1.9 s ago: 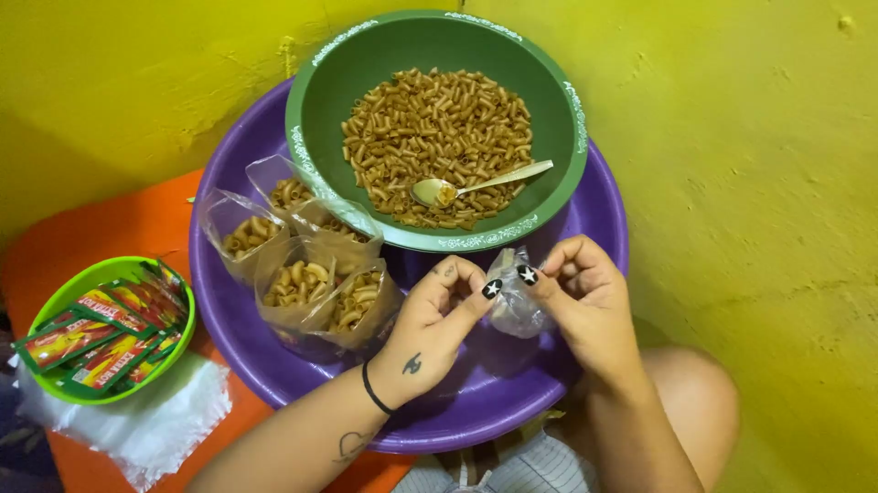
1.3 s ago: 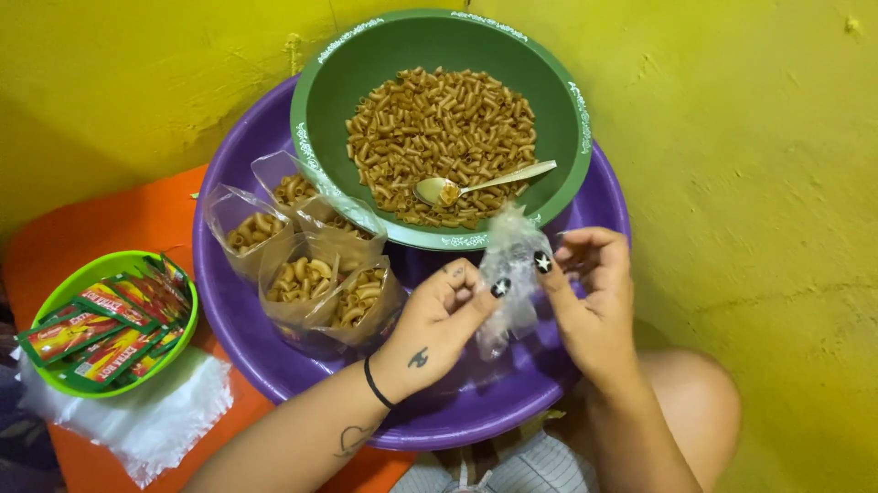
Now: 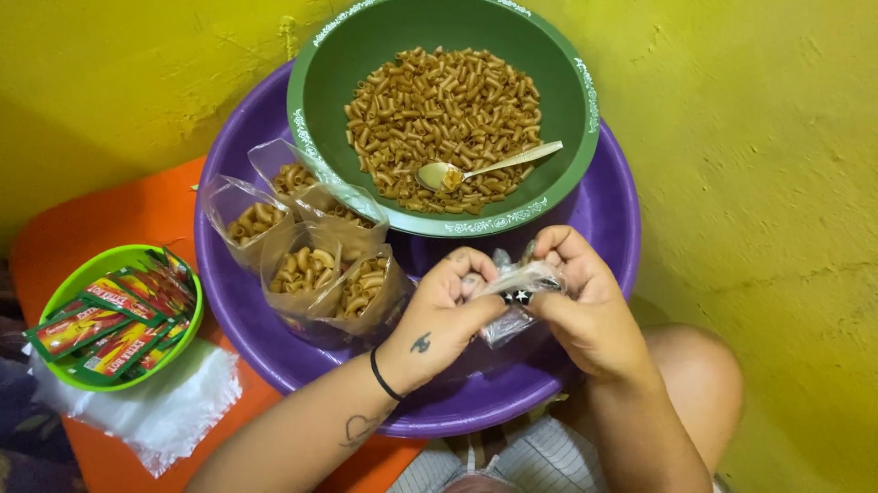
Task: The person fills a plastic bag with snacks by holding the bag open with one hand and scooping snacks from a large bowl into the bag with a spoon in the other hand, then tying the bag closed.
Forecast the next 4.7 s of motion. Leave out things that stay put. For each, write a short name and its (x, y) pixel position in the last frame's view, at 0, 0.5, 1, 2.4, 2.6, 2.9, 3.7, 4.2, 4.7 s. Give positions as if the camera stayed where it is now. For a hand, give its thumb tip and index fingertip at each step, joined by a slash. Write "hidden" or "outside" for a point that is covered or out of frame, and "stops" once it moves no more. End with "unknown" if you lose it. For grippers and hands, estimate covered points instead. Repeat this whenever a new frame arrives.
small clear plastic bag: (513, 296) (521, 298) (506, 285) (521, 308) (522, 310) (519, 316) (510, 295) (499, 286) (502, 299)
metal spoon: (488, 167) (488, 167) (488, 167) (489, 122) (486, 136) (493, 139) (618, 243) (557, 287) (543, 142)
left hand: (503, 310)/(496, 284) (489, 307)/(491, 279) (476, 288)/(478, 279) (483, 317)/(507, 298) (486, 320)/(510, 296) (482, 317)/(511, 299) (479, 306)/(496, 296) (479, 304)/(506, 264) (478, 313)/(502, 277)
right hand: (520, 303)/(538, 252) (551, 300)/(553, 275) (539, 284)/(502, 276) (518, 98)/(522, 107) (515, 106)/(505, 118) (529, 92)/(524, 97) (678, 262)/(672, 240) (593, 312)/(590, 293) (580, 121)/(571, 109)

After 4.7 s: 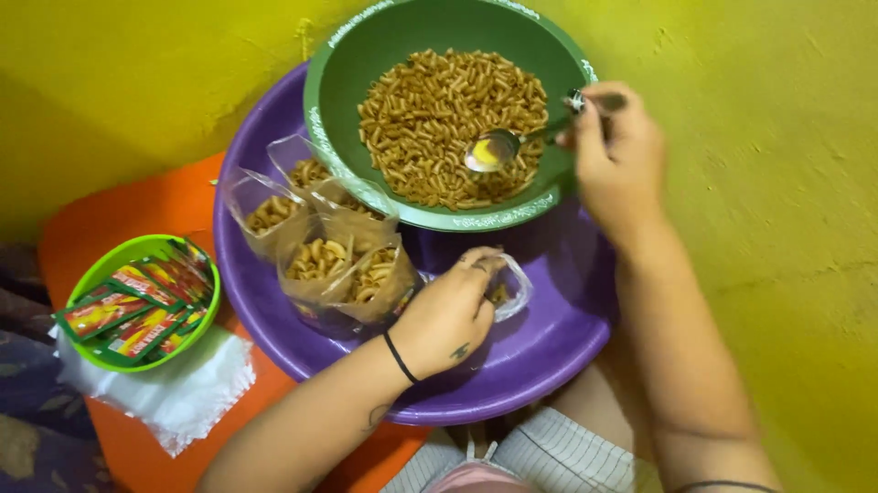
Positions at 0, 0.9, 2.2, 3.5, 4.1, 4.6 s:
small clear plastic bag: (503, 289) (529, 310) (475, 299) (456, 303) (457, 319) (457, 308)
metal spoon: (545, 131) (524, 140) (506, 276) (487, 272) (503, 266) (494, 265)
left hand: (480, 303)/(503, 267) (499, 316)/(525, 295) (465, 323)/(472, 261) (438, 319)/(450, 278) (436, 319)/(436, 310) (434, 329)/(450, 310)
right hand: (582, 110)/(573, 98) (567, 92)/(552, 106) (512, 274)/(521, 286) (500, 264)/(499, 270) (513, 255)/(513, 265) (506, 253)/(506, 263)

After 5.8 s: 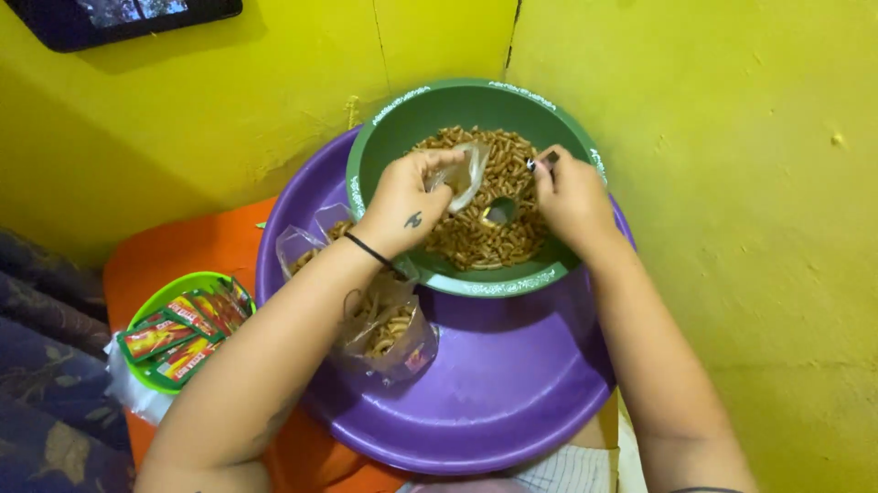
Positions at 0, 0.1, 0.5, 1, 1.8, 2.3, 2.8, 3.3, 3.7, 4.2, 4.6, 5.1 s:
small clear plastic bag: (461, 177) (456, 186) (448, 191) (459, 204) (465, 225) (460, 226) (461, 221) (461, 220) (464, 227) stops
metal spoon: (523, 188) (515, 194) (530, 194) (506, 166) (507, 203) (498, 208) (540, 189) (533, 211) (550, 176) (505, 200) (503, 203) (491, 215)
left hand: (434, 199)/(466, 166) (440, 197)/(455, 172) (437, 200)/(442, 176) (443, 209)/(450, 180) (446, 209)/(441, 209) (441, 218)/(448, 226) (443, 214)/(461, 207) (444, 217)/(457, 205) (450, 220)/(460, 206) (446, 221)/(460, 205) (458, 215)/(469, 211) (456, 220)/(463, 214)
right hand: (538, 168)/(542, 169) (527, 177)/(531, 179) (561, 158)/(550, 170) (528, 149)/(523, 146) (527, 201)/(523, 202) (513, 208)/(510, 209) (563, 174)/(562, 177) (551, 185)/(548, 192) (586, 140)/(578, 151) (516, 188)/(519, 191) (514, 198)/(515, 206) (502, 208)/(502, 216)

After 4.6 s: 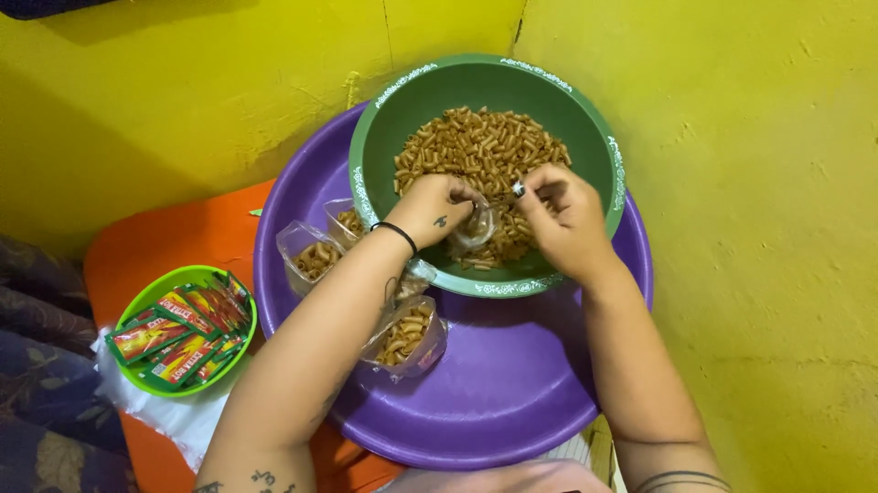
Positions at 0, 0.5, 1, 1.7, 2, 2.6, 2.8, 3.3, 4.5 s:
small clear plastic bag: (472, 225) (474, 227) (474, 231) (475, 213) (474, 214) (475, 222) (475, 222) (474, 209) (477, 205)
metal spoon: (510, 197) (497, 210) (515, 206) (552, 191) (536, 207) (545, 183) (537, 185) (515, 199) (547, 198)
left hand: (464, 209)/(474, 205) (462, 215)/(468, 208) (460, 213)/(459, 212) (460, 204)/(475, 190) (462, 204)/(474, 188) (457, 213)/(480, 198) (458, 216)/(477, 196) (461, 206)/(473, 182) (458, 202)/(474, 190)
right hand: (521, 192)/(522, 200) (509, 203)/(510, 211) (523, 189)/(521, 203) (565, 166)/(569, 176) (548, 180)/(551, 191) (577, 156)/(563, 166) (574, 161)/(561, 169) (526, 193)/(525, 195) (560, 175)/(566, 184)

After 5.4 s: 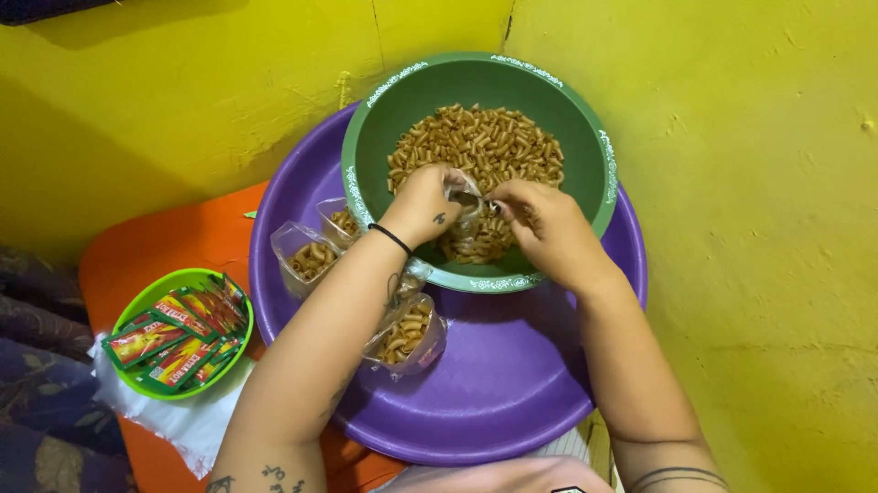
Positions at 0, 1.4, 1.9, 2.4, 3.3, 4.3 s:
small clear plastic bag: (465, 210) (479, 217) (472, 219) (479, 223) (472, 215) (468, 209)
metal spoon: (494, 204) (530, 195) (508, 213) (512, 204) (521, 202) (515, 191)
left hand: (457, 209)/(464, 186) (454, 198)/(466, 201) (462, 205)/(452, 203) (465, 208)/(462, 200) (456, 200)/(452, 199) (458, 211)/(450, 193)
right hand: (502, 208)/(491, 195) (550, 167)/(534, 184) (515, 202)/(506, 211) (521, 198)/(519, 200) (526, 193)/(521, 203) (517, 182)/(505, 191)

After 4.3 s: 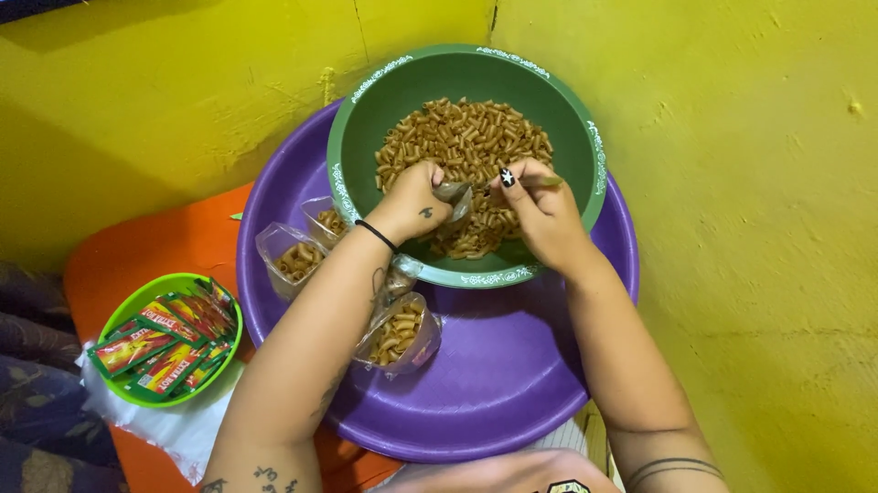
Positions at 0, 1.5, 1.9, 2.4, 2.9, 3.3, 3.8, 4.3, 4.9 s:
metal spoon: (499, 186) (549, 159) (528, 194) (517, 198) (539, 178) (524, 176) (528, 189) (558, 180) (503, 188)
left hand: (446, 208)/(437, 190) (437, 202)/(435, 200) (437, 194)/(449, 199) (431, 188)/(450, 184) (444, 200)/(462, 194) (446, 212)/(461, 189) (448, 205)/(454, 199) (448, 194)/(446, 190) (451, 178)/(447, 167)
right hand: (501, 177)/(490, 187) (576, 147)/(561, 154) (535, 173)/(541, 186) (528, 191)/(528, 199) (564, 146)/(552, 160) (541, 160)/(538, 162) (520, 179)/(512, 193) (576, 158)/(553, 176) (483, 193)/(481, 191)

